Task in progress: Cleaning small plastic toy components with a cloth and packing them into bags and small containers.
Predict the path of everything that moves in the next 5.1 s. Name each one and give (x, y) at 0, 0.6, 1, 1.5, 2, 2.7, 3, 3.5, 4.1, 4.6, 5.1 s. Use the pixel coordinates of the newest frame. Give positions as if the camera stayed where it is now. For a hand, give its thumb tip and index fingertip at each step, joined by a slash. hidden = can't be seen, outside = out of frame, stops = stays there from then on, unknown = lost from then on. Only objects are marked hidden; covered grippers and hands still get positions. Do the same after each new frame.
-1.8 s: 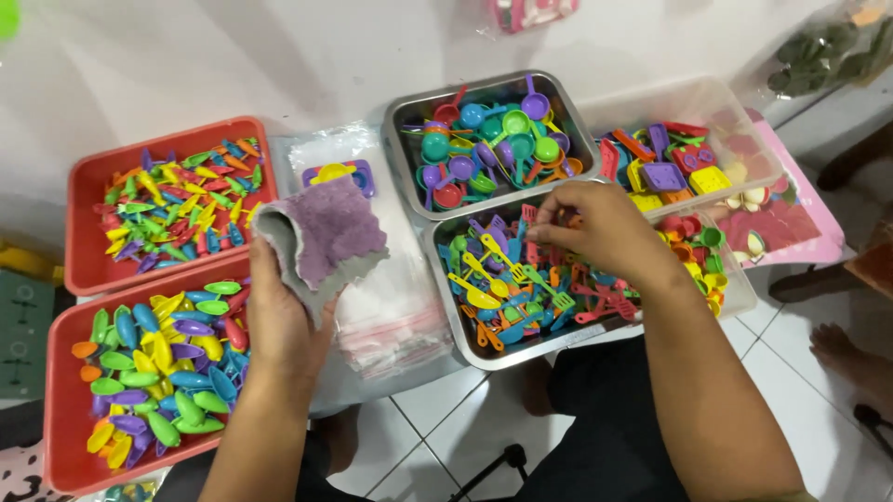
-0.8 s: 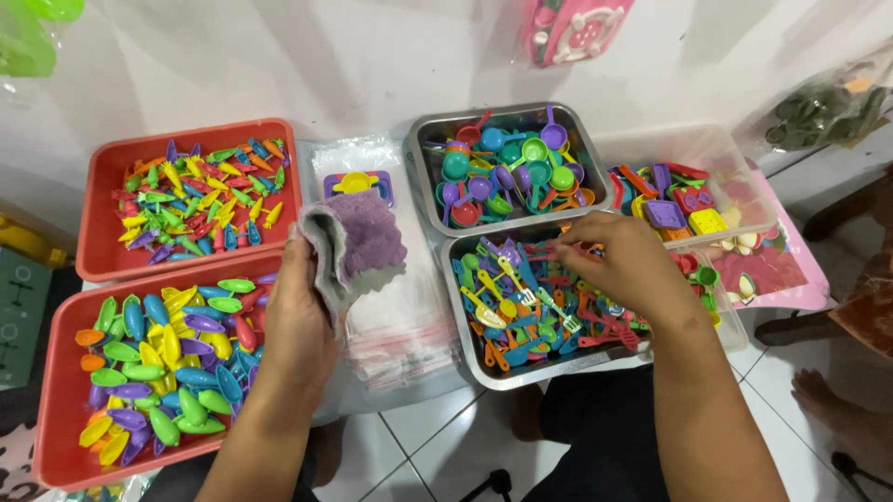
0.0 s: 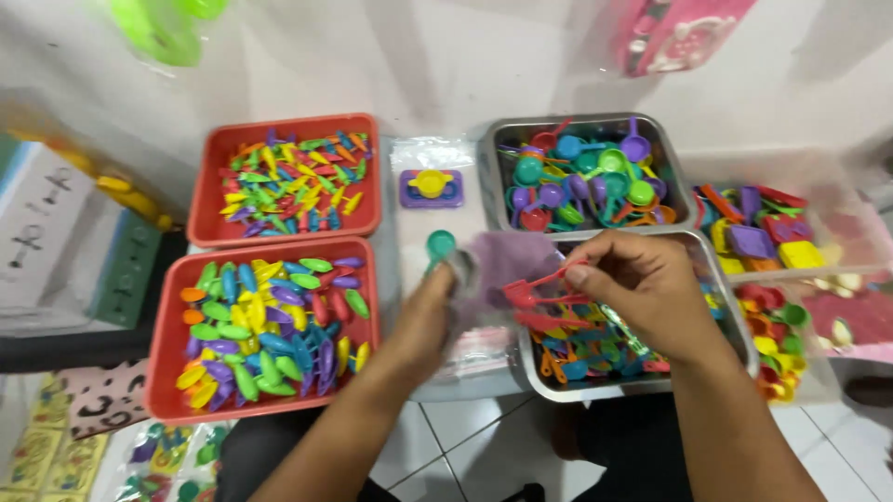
purple and grey cloth: (500, 272) (500, 312) (490, 301) (487, 285) (477, 291) (439, 253) (464, 271) (470, 274) (471, 278) (473, 272) (486, 271)
red toy utensil set: (551, 301) (544, 303) (525, 299) (509, 292) (514, 268) (518, 230) (499, 249) (505, 247) (510, 248) (515, 246) (506, 226)
left hand: (468, 258)/(487, 262) (502, 297)/(501, 308) (485, 293)/(487, 298) (475, 274)/(476, 285) (480, 286)/(489, 266) (392, 248)/(428, 230) (467, 258)/(468, 248) (489, 261)/(475, 255) (485, 266)/(477, 252) (473, 258)/(472, 251) (481, 261)/(487, 234)
right hand: (574, 272)/(571, 268) (530, 273)/(529, 247) (504, 274)/(495, 255) (505, 272)/(487, 256) (527, 258)/(523, 248) (554, 222)/(550, 215) (507, 263)/(510, 251) (510, 256)/(515, 247) (526, 249)/(527, 241) (534, 244)/(537, 234) (526, 241)/(530, 225)

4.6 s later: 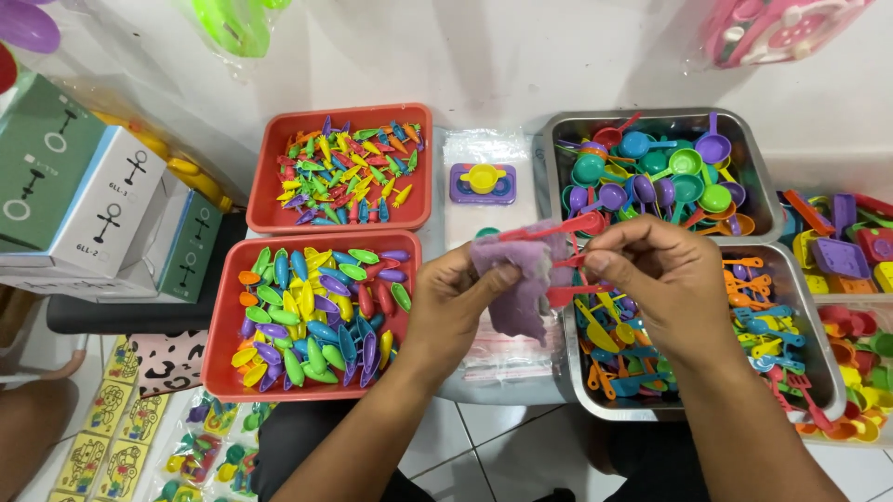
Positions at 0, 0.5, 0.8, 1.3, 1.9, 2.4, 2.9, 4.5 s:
purple and grey cloth: (519, 284) (533, 283) (530, 284) (552, 265) (559, 308) (543, 284) (533, 287) (476, 255)
red toy utensil set: (568, 259) (557, 236) (561, 237) (600, 222) (606, 237) (612, 250) (584, 249) (496, 224)
left hand: (520, 270)/(520, 262) (529, 273)/(537, 243) (533, 261)/(527, 275) (555, 251)/(555, 260) (565, 306)/(551, 314) (537, 261)/(532, 295) (547, 275)/(553, 252) (485, 233)/(471, 215)
right hand: (589, 257)/(593, 246) (580, 254)/(586, 237) (562, 273)/(567, 264) (564, 271)/(565, 259) (581, 264)/(576, 257) (647, 217)/(641, 218) (597, 262)/(590, 244) outside/(523, 445)

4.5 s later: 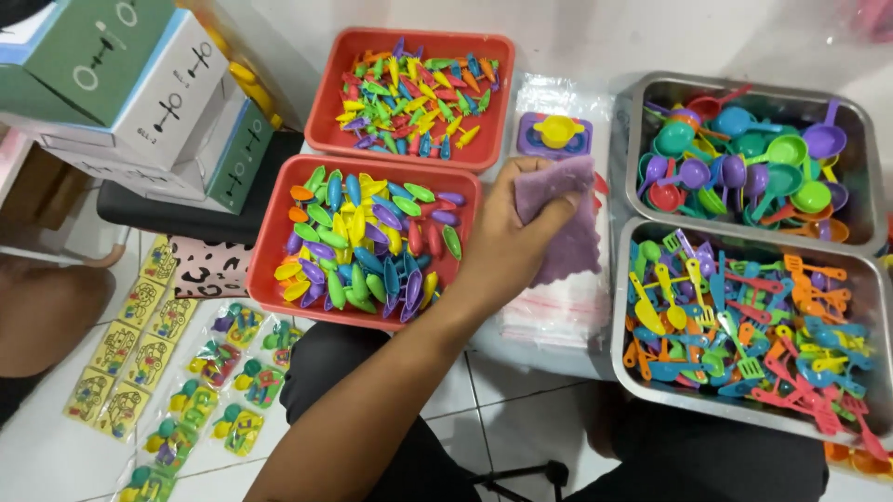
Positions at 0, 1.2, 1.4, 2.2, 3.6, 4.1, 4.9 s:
purple and grey cloth: (561, 220) (663, 242) (669, 259) (702, 247) (636, 251) (674, 252) (661, 278)
yellow toy vegetable piece: hidden hidden hidden (410, 87) (612, 230) (655, 231) (650, 212)
left hand: (577, 198)/(562, 176) (399, 137)/(410, 115) (384, 107)/(413, 89) (419, 103)/(415, 113) (593, 255)/(581, 245) (640, 257)/(635, 238) (635, 286)/(632, 265)
right hand: outside/(600, 427) (741, 212)/(731, 203) (700, 221)/(686, 208) (771, 202)/(735, 178) (656, 227)/(658, 200) (682, 250)/(685, 214) (656, 267)/(657, 252)

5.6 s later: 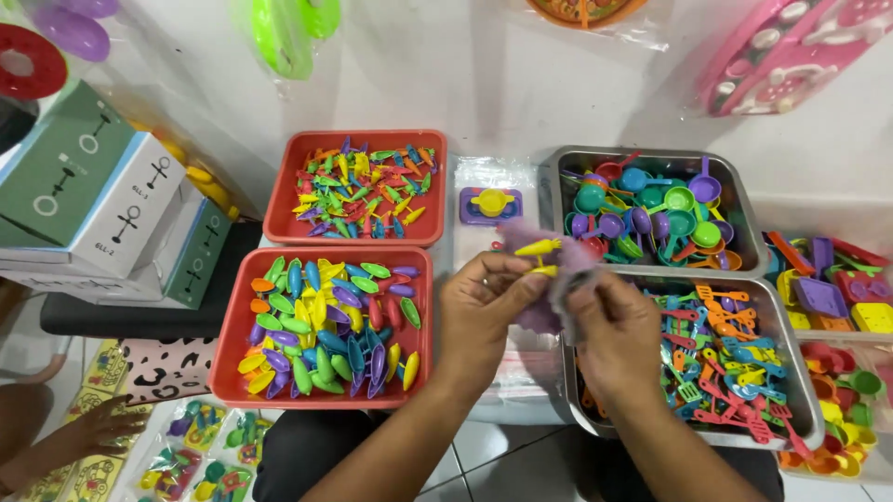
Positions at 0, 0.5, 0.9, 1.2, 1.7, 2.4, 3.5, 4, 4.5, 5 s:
purple and grey cloth: (555, 276) (581, 317) (580, 302) (567, 308) (559, 311) (562, 312) (623, 295) (631, 298) (596, 296) (590, 303)
yellow toy vegetable piece: (539, 257) (557, 281) (565, 278) (558, 294) (530, 294) (559, 301) (514, 290) (505, 294) (495, 298) (495, 298)
left hand: (542, 276)/(530, 267) (566, 307)/(563, 290) (561, 310)/(566, 288) (528, 305)/(542, 264) (534, 309)/(543, 267) (535, 293)/(535, 259) (518, 299)/(522, 274) (520, 309)/(521, 276) (310, 319)/(291, 284) (308, 322)/(308, 305)
right hand: (572, 289)/(565, 286) (574, 296)/(591, 300) (575, 284)/(568, 279) (580, 279)/(561, 294) (543, 300)/(556, 316) (567, 284)/(575, 332) (646, 264)/(640, 264) (642, 280)/(662, 294) (606, 291)/(613, 265) (603, 295)/(610, 267)

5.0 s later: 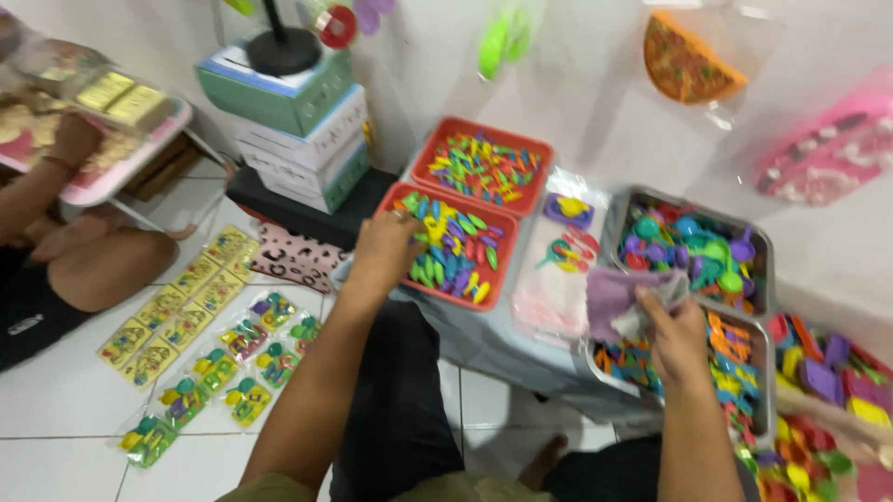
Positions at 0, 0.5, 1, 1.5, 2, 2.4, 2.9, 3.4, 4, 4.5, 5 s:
purple and grey cloth: (628, 301) (650, 293) (642, 249) (631, 284) (613, 284) (608, 276) (608, 278) (612, 277) (611, 274) (612, 260) (614, 271)
green toy vegetable piece: hidden (449, 227) (617, 241) (621, 262) (623, 258) (613, 257) (602, 256) hidden hidden (613, 258) (604, 255)
left hand: (418, 248)/(423, 236) (457, 230)/(444, 222) (629, 255)/(628, 239) (618, 275)/(632, 256) (608, 262)/(621, 253) (587, 264)/(603, 250) (591, 259)/(602, 236) (589, 273)/(603, 255) (597, 275)/(606, 254) (604, 253)/(610, 239) (609, 272)/(606, 243)
right hand: (640, 296)/(651, 279) (685, 285)/(675, 289) (658, 251)/(652, 259) (640, 278)/(642, 257) (624, 270)/(616, 260) (615, 269)/(614, 254) (606, 262)/(610, 264) (613, 264)/(611, 268) (623, 264)/(617, 265) (617, 254)/(622, 238) (634, 255)/(618, 267)

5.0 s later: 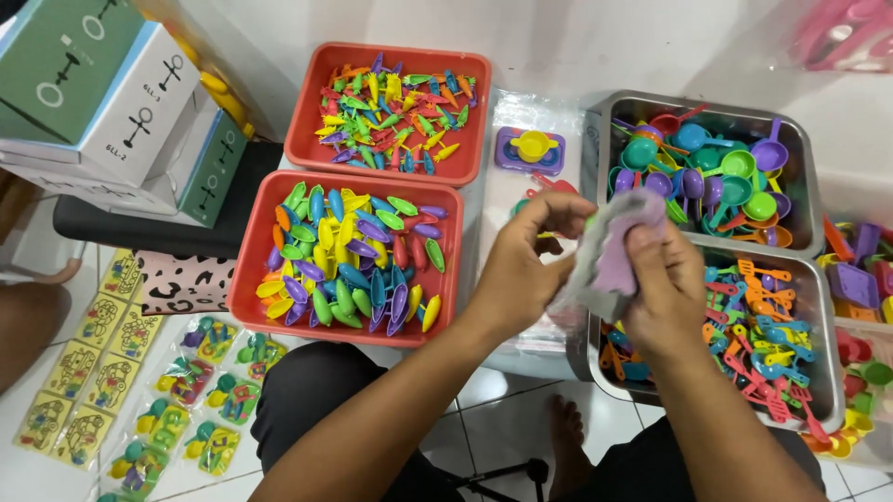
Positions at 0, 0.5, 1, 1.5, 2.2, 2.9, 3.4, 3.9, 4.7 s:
purple and grey cloth: (611, 254) (616, 243) (622, 232) (687, 232) (619, 241) (590, 246) (599, 249) (677, 228) (598, 111)
green toy vegetable piece: (592, 220) (589, 205) (586, 190) (559, 186) (522, 182) stops
left hand: (604, 255)/(592, 208) (600, 261)/(600, 215) (585, 221)/(588, 191) (594, 227)/(557, 163) (582, 207)/(567, 244) (557, 210)/(533, 252) (565, 211)/(548, 239) (548, 241)/(534, 212) (534, 330)/(524, 306)
right hand: (639, 224)/(617, 245) (634, 218)/(615, 250) (644, 214)/(616, 214) (758, 193)/(705, 192) (646, 232)/(628, 220) (616, 240)/(626, 224) (633, 243)/(634, 215) (718, 212)/(745, 171) (538, 235)/(533, 231)

